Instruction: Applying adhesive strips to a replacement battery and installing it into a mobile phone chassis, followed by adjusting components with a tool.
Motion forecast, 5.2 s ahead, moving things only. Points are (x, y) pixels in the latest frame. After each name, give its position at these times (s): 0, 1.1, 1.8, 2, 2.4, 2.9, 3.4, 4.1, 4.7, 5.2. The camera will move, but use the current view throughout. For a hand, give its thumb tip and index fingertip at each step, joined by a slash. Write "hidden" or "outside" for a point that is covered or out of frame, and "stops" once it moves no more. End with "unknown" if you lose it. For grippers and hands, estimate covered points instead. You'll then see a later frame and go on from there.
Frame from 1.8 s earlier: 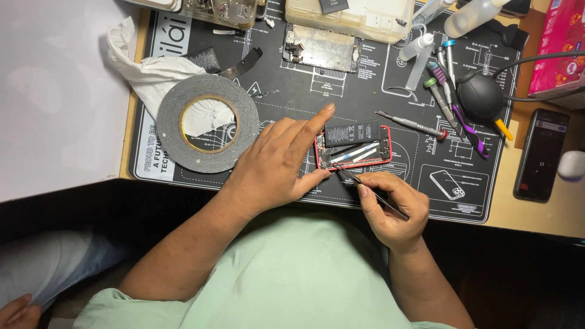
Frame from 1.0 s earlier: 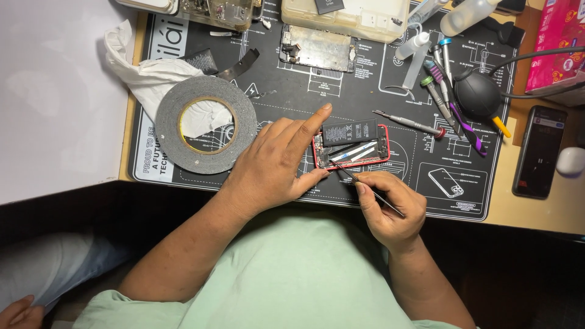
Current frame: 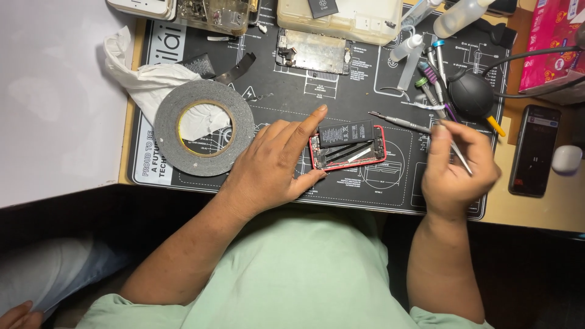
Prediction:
black tweezers: (452, 143) (396, 184) (398, 183) (398, 182) (400, 182) (400, 180) (400, 177) stops
right hand: (444, 128)/(446, 124) (386, 174)/(385, 173) stops

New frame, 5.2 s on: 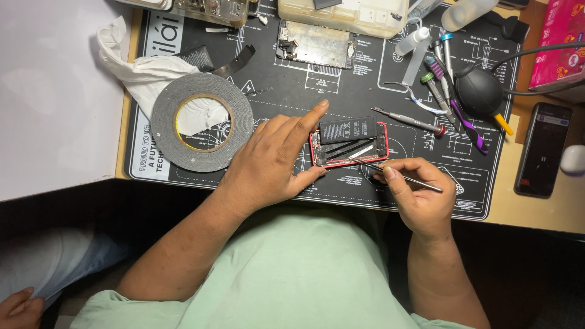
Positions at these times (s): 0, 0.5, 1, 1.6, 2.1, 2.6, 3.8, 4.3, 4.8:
red phone chassis: (349, 146) (349, 146) (348, 145) (345, 134) (346, 134) (334, 135) stops
black phone battery: (348, 130) (348, 130) (348, 130) (352, 119) (353, 119) (350, 131) stops
black tweezers: (399, 175) (402, 174) (484, 154) (459, 164) (405, 150) (389, 191) (406, 145) (405, 147) (419, 152)
short white adhesive backing strip: (361, 152) (363, 150) (438, 114) (422, 109) stops
thin black adhesive strip: (263, 90) (263, 90) (263, 90) (263, 90) (263, 90) (263, 90) (263, 90) (286, 105) (309, 121)
left hand: (324, 172)/(323, 106) (324, 172)/(322, 106) (323, 171)/(322, 106) (299, 132)/(304, 89) (318, 147)/(308, 87) (305, 138)/(305, 87) (231, 102)/(231, 85) (253, 106)/(257, 107) (251, 82)/(246, 91)
right hand: (388, 169)/(387, 168) (395, 165)/(392, 167) (488, 143)/(483, 144) (462, 152)/(452, 136) (394, 164)/(392, 161) (370, 198)/(375, 194) (409, 153)/(421, 142) (408, 153)/(415, 158) (422, 157)/(428, 157)

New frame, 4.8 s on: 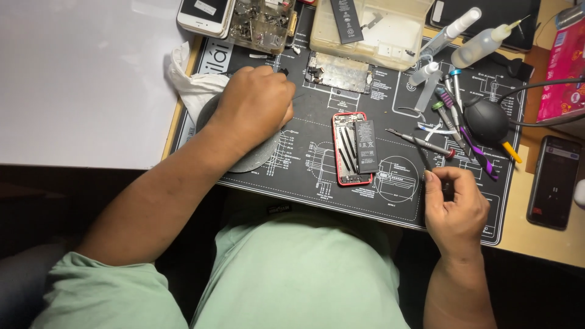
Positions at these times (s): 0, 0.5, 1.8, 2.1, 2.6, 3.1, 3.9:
black tweezers: (429, 170) (429, 176) (405, 144) (402, 145) (402, 141) (398, 128) (380, 133)
thin black adhesive strip: (327, 133) (348, 148) (350, 154) (350, 154) (351, 160) (350, 155) (340, 156)
left hand: (282, 99)/(277, 106) (344, 141)/(346, 143) (342, 161)/(349, 157) (343, 159)/(349, 155) (328, 154)/(336, 141) (327, 162)/(329, 153) (325, 156)/(327, 148)
right hand: (432, 175)/(438, 175) (435, 191)/(429, 161) (407, 139)/(411, 136) (404, 138)/(407, 137) (402, 134)/(405, 133) (397, 123)/(400, 122) (377, 129)/(382, 128)

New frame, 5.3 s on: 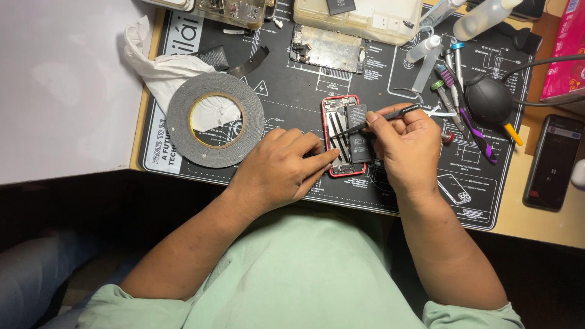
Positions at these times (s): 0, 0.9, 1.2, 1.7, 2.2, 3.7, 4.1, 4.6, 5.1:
red phone chassis: (343, 136) (343, 136) (343, 136) (343, 136) (343, 136) (343, 136) (343, 136) (344, 136) (342, 153)
black phone battery: (359, 134) (359, 134) (359, 134) (359, 134) (359, 134) (359, 134) (359, 134) (359, 134) (349, 144)
black tweezers: (375, 122) (375, 122) (379, 119) (374, 120) (376, 118) (373, 126) (384, 123) (421, 151) (427, 161)
thin black adhesive strip: (331, 139) (331, 140) (332, 139) (332, 139) (334, 139) (337, 149) (336, 149) (336, 149) (339, 166)
left hand: (329, 165)/(333, 157) (331, 163)/(331, 156) (331, 164)/(331, 158) (329, 163)/(328, 158) (330, 164)/(332, 156) (318, 145)/(331, 131) (326, 148)/(332, 130) (344, 173)/(340, 72) (329, 179)/(330, 95)
right hand: (372, 116)/(377, 115) (371, 115)/(377, 116) (376, 111)/(383, 110) (369, 114)/(376, 113) (371, 113)/(378, 112) (371, 118)/(376, 117) (382, 116)/(385, 113) (410, 153)/(413, 132) (368, 158)/(374, 142)

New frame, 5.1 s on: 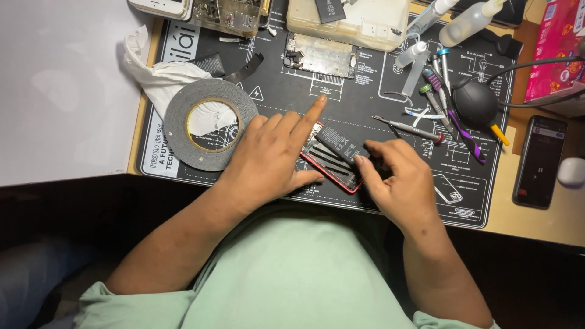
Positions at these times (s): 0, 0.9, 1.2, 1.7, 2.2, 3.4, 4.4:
black phone battery: (342, 146) (331, 159) (331, 159) (331, 158) (330, 158) (338, 167) (327, 161)
left hand: (324, 181)/(323, 99) (322, 170)/(327, 107) (318, 156)/(325, 129) (318, 158)/(327, 104) (316, 158)/(327, 107) (334, 183)/(342, 161) (321, 170)/(326, 148)
right hand: (361, 160)/(366, 144) (346, 178)/(341, 170) (348, 180)/(339, 169) (348, 183)/(338, 170) (345, 189)/(339, 171) (343, 188)/(346, 175) (331, 188)/(333, 159)

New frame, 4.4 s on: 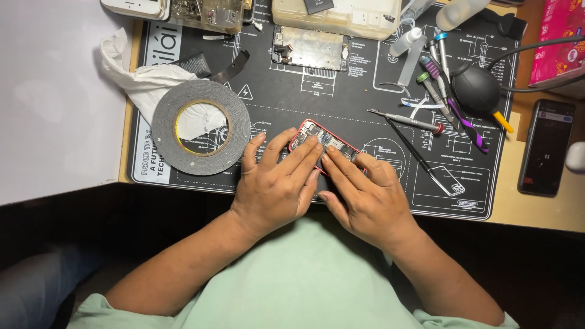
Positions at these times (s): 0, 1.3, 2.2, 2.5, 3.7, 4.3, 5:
black phone battery: (322, 161) (336, 165) (333, 163) (333, 163) (333, 168) (332, 163) (326, 162)
black tweezers: (418, 156) (418, 156) (418, 156) (418, 156) (418, 156) (418, 156) (399, 146)
left hand: (315, 171)/(319, 148) (324, 181)/(334, 163) (324, 178)/(330, 158) (322, 177)/(330, 158) (319, 180)/(333, 161) (321, 178)/(332, 152) (327, 179)/(310, 117)
right hand: (326, 189)/(327, 159) (337, 193)/(343, 175) (324, 195)/(333, 178) (326, 196)/(335, 177) (327, 199)/(334, 176) (324, 197)/(333, 172) (403, 151)/(406, 152)

